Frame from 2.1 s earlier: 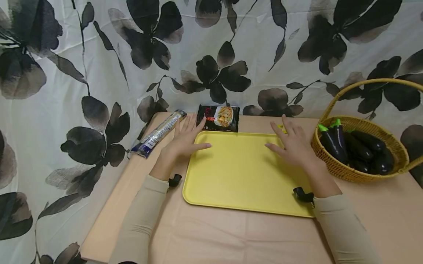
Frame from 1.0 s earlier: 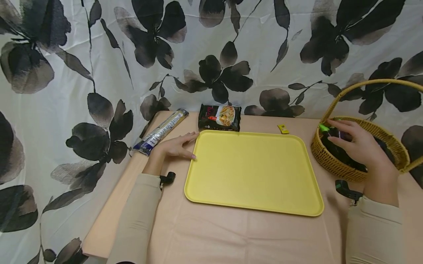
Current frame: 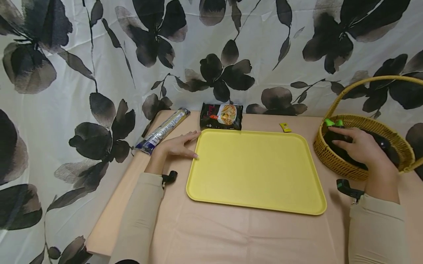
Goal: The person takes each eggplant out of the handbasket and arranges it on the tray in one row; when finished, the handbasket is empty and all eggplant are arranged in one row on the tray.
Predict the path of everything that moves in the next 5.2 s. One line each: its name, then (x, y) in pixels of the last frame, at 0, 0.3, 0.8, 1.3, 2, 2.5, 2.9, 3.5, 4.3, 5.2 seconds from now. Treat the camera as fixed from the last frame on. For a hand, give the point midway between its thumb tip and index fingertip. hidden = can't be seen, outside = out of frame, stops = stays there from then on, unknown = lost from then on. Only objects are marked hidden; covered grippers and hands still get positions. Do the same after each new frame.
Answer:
dark purple eggplant: (337, 141) (344, 130) (316, 122) (270, 133) (238, 143) (226, 151) (218, 153) (212, 154) (205, 153) (208, 153)
right hand: (333, 133) (338, 120) (315, 118) (267, 126) (233, 141) (221, 148) (212, 151) (206, 152) (205, 150) (243, 133)

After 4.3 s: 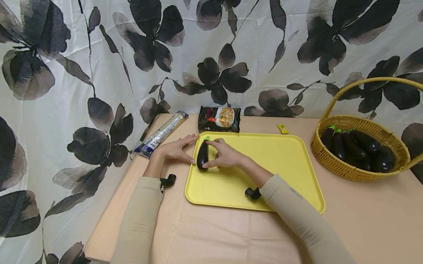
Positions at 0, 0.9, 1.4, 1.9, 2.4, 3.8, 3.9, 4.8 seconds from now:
right hand: (203, 153) (241, 135) (269, 128) (306, 119) (336, 117) (366, 133) (367, 134) (363, 136)

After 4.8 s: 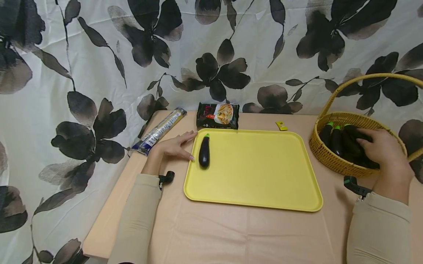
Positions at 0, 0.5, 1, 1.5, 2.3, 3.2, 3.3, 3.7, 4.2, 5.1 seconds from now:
dark purple eggplant: (360, 135) (358, 137) (350, 126) (337, 123) (295, 118) (247, 133) (245, 133) (234, 136) (227, 144) (221, 152)
right hand: (362, 132) (359, 133) (352, 128) (336, 125) (294, 119) (243, 138) (240, 137) (230, 140) (223, 146) (216, 153)

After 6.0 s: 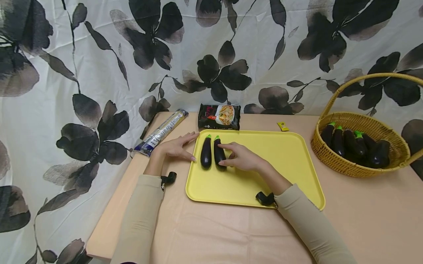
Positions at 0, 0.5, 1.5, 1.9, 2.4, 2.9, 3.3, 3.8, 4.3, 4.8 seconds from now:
dark purple eggplant: (379, 153) (379, 153) (379, 153) (379, 153) (379, 153) (379, 153) (379, 153) (375, 147) (370, 145) (369, 134)
right hand: (217, 154) (226, 141) (298, 113) (322, 111) (347, 116) (369, 126) (372, 133) (373, 138) (370, 140) (370, 129)

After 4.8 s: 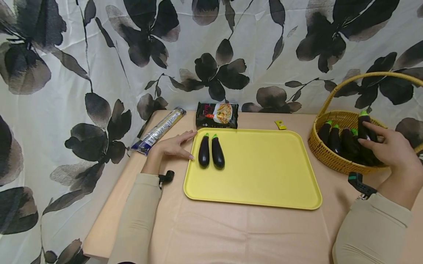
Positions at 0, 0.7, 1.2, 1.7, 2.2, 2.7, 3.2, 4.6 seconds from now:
dark purple eggplant: (367, 134) (355, 125) (342, 121) (313, 115) (282, 114) (256, 123) (244, 135) (233, 151)
right hand: (367, 128) (353, 119) (339, 114) (312, 112) (280, 112) (252, 123) (240, 135) (227, 151)

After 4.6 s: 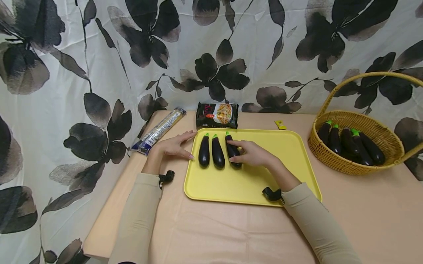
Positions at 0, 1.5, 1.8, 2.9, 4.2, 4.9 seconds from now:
right hand: (227, 151) (227, 150) (237, 139) (288, 115) (341, 115) (349, 131)

